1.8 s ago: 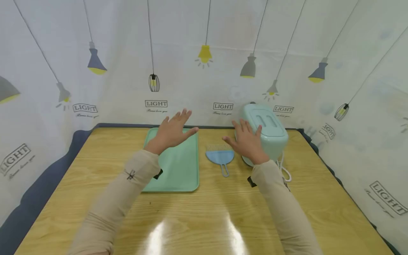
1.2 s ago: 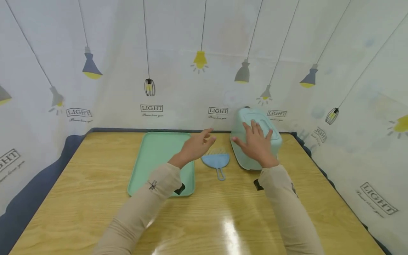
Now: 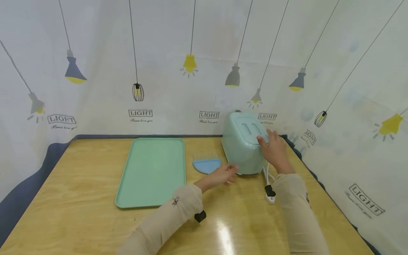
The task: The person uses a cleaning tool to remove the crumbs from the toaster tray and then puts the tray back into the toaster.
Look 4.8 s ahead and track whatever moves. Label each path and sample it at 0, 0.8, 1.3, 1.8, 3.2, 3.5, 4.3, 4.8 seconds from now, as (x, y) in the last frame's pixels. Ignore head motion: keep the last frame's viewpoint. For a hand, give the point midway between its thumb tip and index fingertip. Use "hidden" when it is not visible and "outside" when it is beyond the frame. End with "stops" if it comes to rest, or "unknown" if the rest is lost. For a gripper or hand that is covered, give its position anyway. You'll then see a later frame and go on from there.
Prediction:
left hand: (237, 165) (241, 177) (243, 174) (246, 174) (247, 169) (246, 168) (249, 173) (247, 172)

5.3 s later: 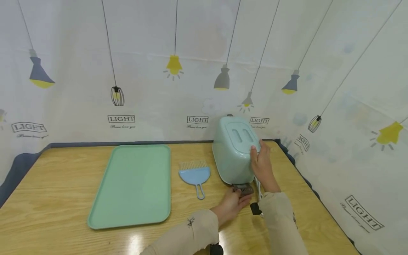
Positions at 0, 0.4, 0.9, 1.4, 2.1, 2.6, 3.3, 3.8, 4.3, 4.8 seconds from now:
metal toaster crumb tray: (243, 189) (245, 192) (244, 194) (245, 198) (244, 204) (241, 210) (229, 211) (219, 212) (205, 209) (196, 201)
left hand: (239, 185) (240, 189) (240, 195) (241, 204) (238, 214) (236, 222) unknown

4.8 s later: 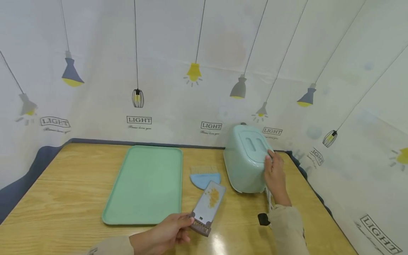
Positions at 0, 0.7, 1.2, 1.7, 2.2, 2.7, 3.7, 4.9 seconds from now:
metal toaster crumb tray: (208, 206) (199, 192) (189, 184) (181, 184) (175, 186) (167, 185) (162, 186) (158, 186)
left hand: (196, 213) (189, 199) (180, 193) (171, 192) (165, 194) (159, 194) (153, 195) (150, 195)
right hand: (266, 151) (267, 151) (252, 149) (223, 164) (209, 186) (212, 191) (208, 187) (210, 188)

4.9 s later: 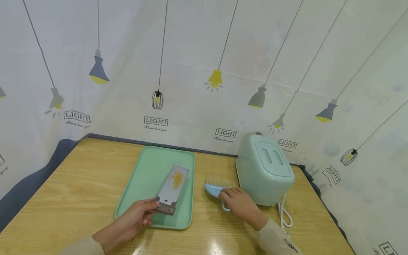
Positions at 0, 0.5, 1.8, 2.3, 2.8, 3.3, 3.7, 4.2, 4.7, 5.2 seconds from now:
metal toaster crumb tray: (172, 188) (168, 186) (162, 186) (161, 186) (162, 191) (162, 191) (160, 192) stops
small blue hand brush: (218, 191) (224, 183) (194, 179) (174, 189) (176, 185) (180, 176) (181, 173) (182, 171) (183, 168) (186, 165)
left hand: (164, 198) (159, 193) (153, 192) (153, 192) (154, 194) (153, 195) (153, 197) (152, 200) stops
right hand: (223, 195) (229, 183) (204, 166) (185, 172) (187, 168) (190, 161) (191, 158) (193, 156) (192, 155) (195, 153)

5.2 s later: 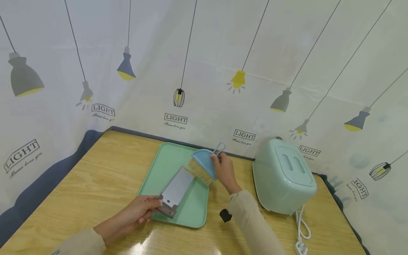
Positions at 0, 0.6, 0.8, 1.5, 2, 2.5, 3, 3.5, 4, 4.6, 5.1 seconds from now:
small blue hand brush: (203, 165) (206, 167) (204, 170) (188, 186) (185, 190) (186, 186) (191, 179) (194, 175) (195, 172) (200, 174) (204, 173)
right hand: (212, 153) (216, 155) (214, 157) (199, 170) (196, 174) (197, 171) (201, 165) (203, 161) (203, 160) (206, 160) (212, 161)

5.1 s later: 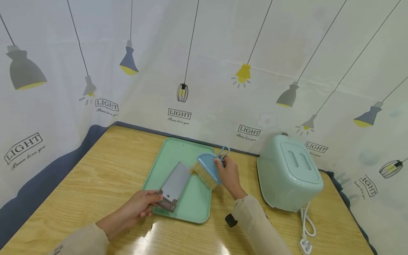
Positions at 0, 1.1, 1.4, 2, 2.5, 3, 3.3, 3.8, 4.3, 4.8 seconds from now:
small blue hand brush: (208, 169) (196, 179) (190, 185) (186, 190) (188, 185) (194, 177) (198, 175) (199, 171) (201, 169) (203, 168)
right hand: (216, 157) (207, 165) (201, 169) (196, 173) (200, 169) (205, 164) (208, 162) (209, 161) stops

